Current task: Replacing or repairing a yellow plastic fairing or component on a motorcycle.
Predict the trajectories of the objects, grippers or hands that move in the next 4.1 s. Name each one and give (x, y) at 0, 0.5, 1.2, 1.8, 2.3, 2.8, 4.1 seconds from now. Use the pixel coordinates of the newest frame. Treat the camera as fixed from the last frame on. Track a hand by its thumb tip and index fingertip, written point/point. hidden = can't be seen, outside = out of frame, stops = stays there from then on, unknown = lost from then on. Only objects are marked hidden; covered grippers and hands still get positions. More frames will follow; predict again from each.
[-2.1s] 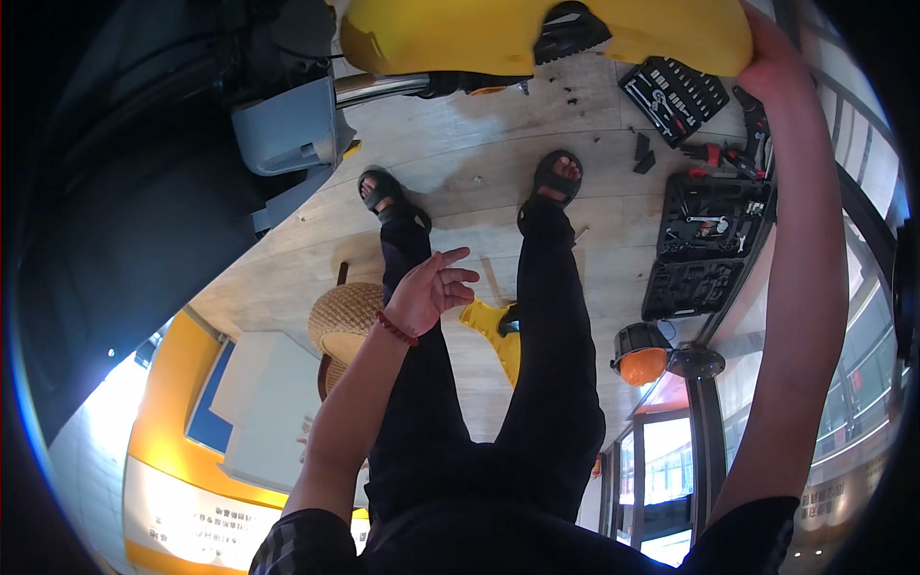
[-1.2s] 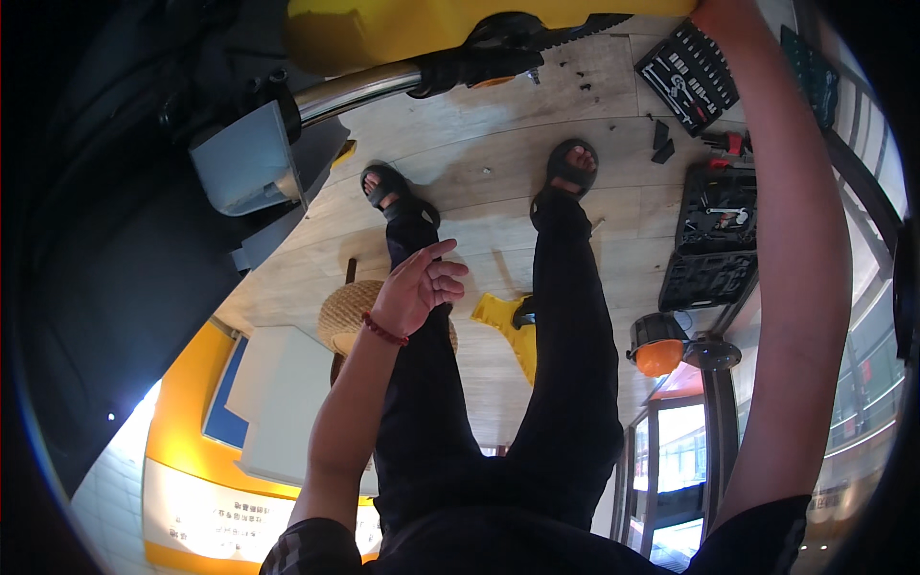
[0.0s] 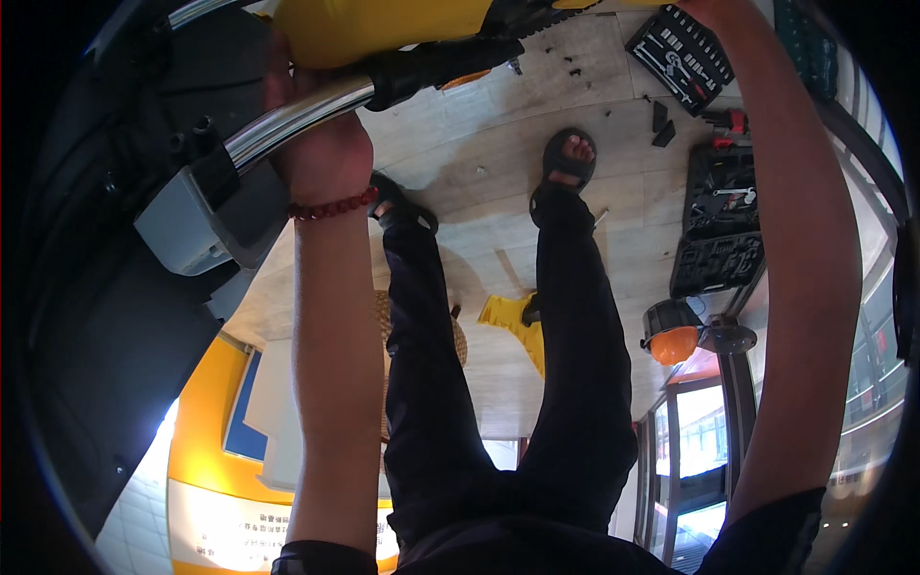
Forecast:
yellow plastic front fender: (424, 20) (343, 26) (331, 13) (335, 18) (329, 11) (332, 9) (652, 94)
left hand: (269, 74)/(273, 35) (262, 81)/(249, 57) (246, 104)/(238, 81) (241, 106)/(235, 83) (260, 93)/(244, 73) (254, 97)/(243, 79) (656, 254)/(641, 191)

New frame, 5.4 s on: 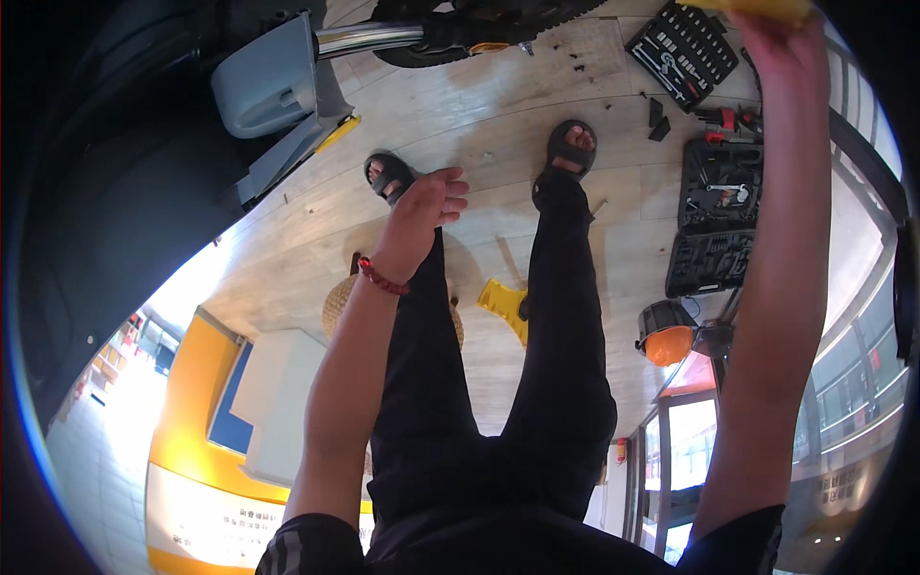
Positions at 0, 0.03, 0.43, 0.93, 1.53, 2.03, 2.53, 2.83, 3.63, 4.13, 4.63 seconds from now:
yellow plastic front fender: (750, 6) (766, 1) (366, 3) (361, 12) (349, 4) outside outside outside outside (431, 8) (420, 23)
left hand: (433, 178)/(455, 172) (431, 182)/(454, 176) (424, 188)/(446, 181) (339, 78)/(342, 66) (300, 46)/(328, 23) (323, 46)/(338, 33) (331, 63)/(346, 40) (333, 62)/(347, 41) (341, 55)/(354, 33) (336, 99)/(351, 69) (350, 101)/(363, 80)

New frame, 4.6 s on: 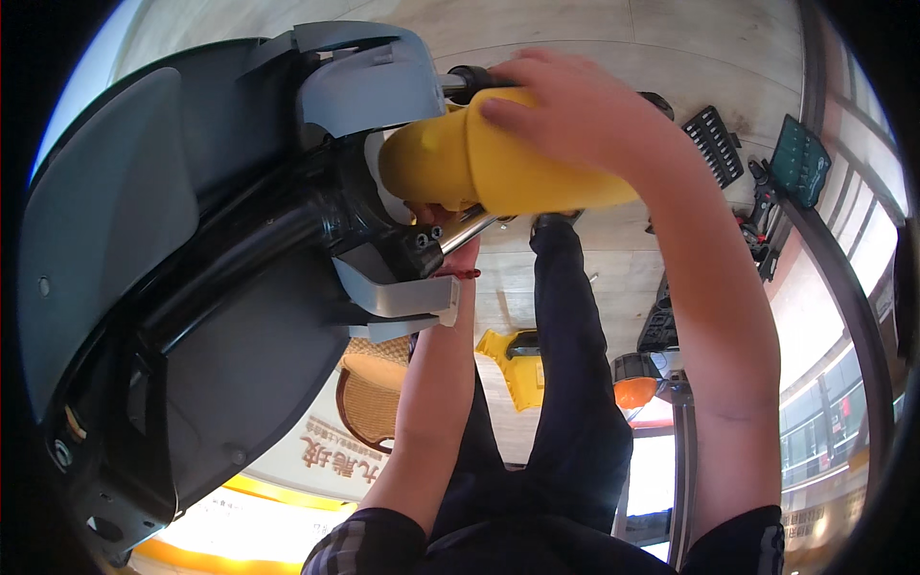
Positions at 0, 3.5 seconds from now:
yellow plastic front fender: (496, 161) (564, 106)
left hand: (414, 202)/(424, 176) (468, 161)/(390, 126)

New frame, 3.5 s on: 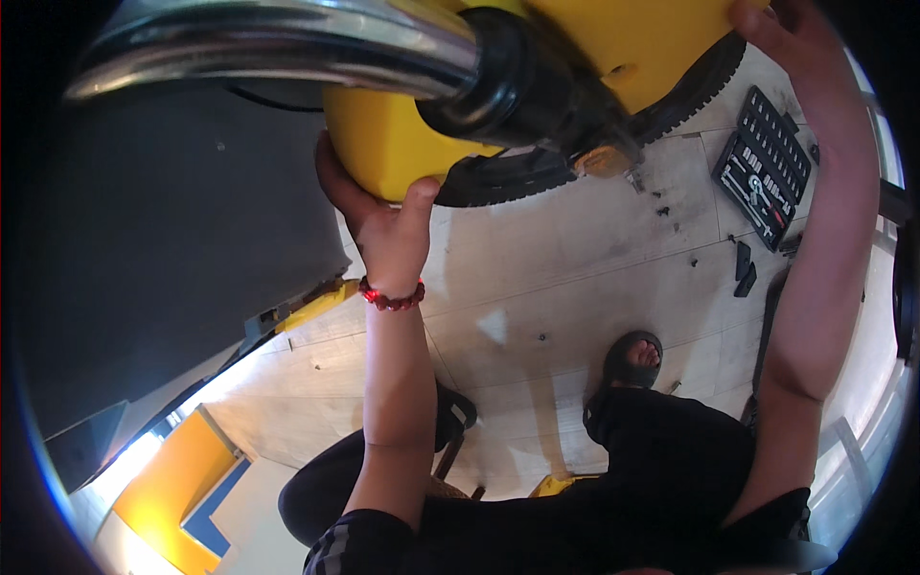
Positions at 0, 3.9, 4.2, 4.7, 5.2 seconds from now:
yellow plastic front fender: (589, 43) (380, 104) (376, 109) (358, 120) (469, 5)
left hand: (448, 176)/(321, 139) (423, 159)/(306, 129) (429, 169)/(303, 129) (410, 159)/(296, 138) (414, 180)/(307, 145)

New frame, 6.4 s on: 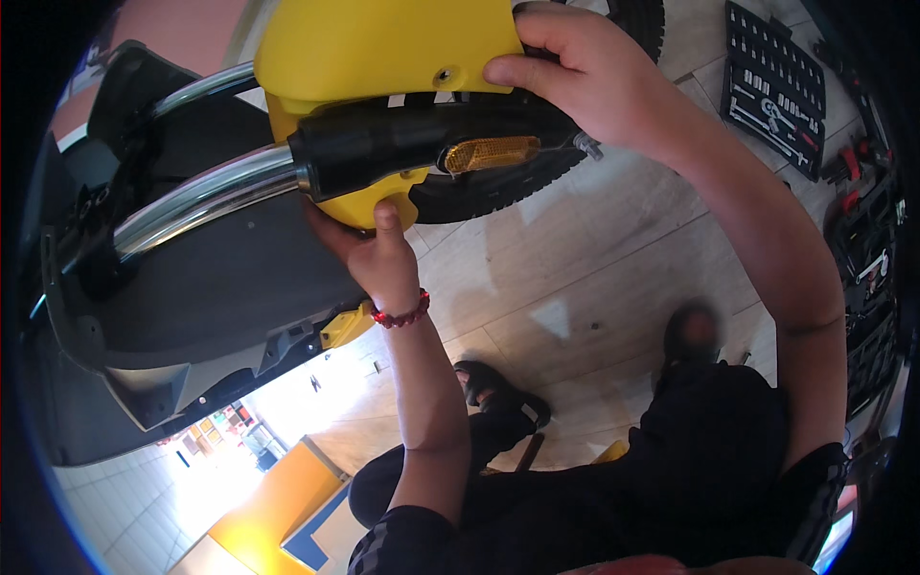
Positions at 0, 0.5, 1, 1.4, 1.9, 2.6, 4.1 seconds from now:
yellow plastic front fender: (377, 60) (359, 56) (360, 60) (385, 35) (395, 62) (390, 163) (364, 181)
left hand: (386, 203)/(307, 198) (380, 205)/(309, 198) (388, 197)/(309, 192) (412, 194)/(324, 189) (353, 213)/(334, 196) (375, 223)/(372, 195) (417, 165)/(309, 133)
right hand: (493, 73)/(507, 66) (473, 55)/(499, 55) (476, 51)/(502, 55) (489, 77)/(503, 63) (503, 66)/(501, 49) (511, 49)/(522, 51) (517, 234)/(499, 216)

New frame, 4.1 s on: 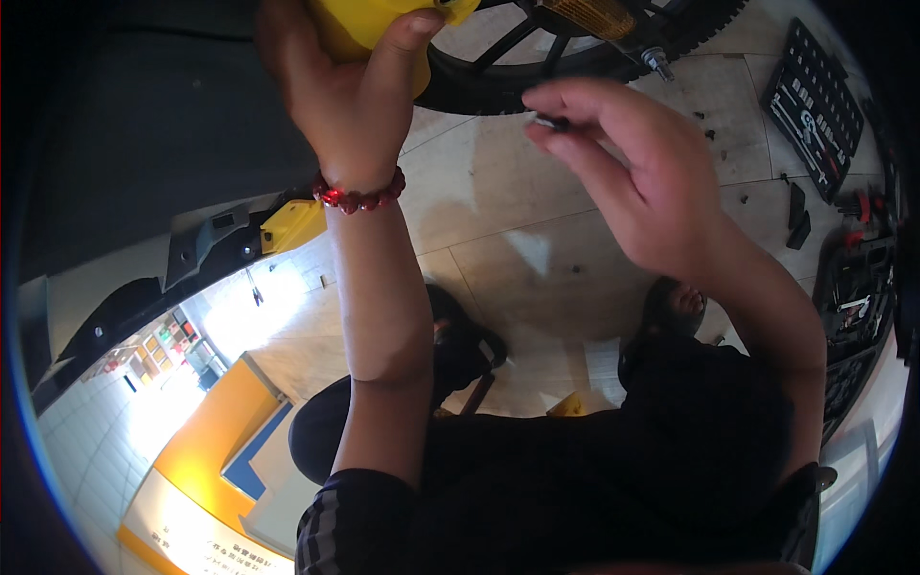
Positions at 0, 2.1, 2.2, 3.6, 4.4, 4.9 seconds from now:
yellow plastic front fender: (367, 26) (348, 0) outside outside outside outside
small metal bolt: (551, 124) (765, 236) (765, 243) (647, 211) hidden hidden
left hand: (452, 14)/outside (409, 9)/outside (414, 6)/outside outside (438, 3)/outside (429, 7)/outside
right hand: (562, 134)/(541, 106) (763, 255)/(769, 237) (764, 261)/(771, 247) (640, 245)/(647, 207) (500, 1)/outside (498, 13)/(505, 2)

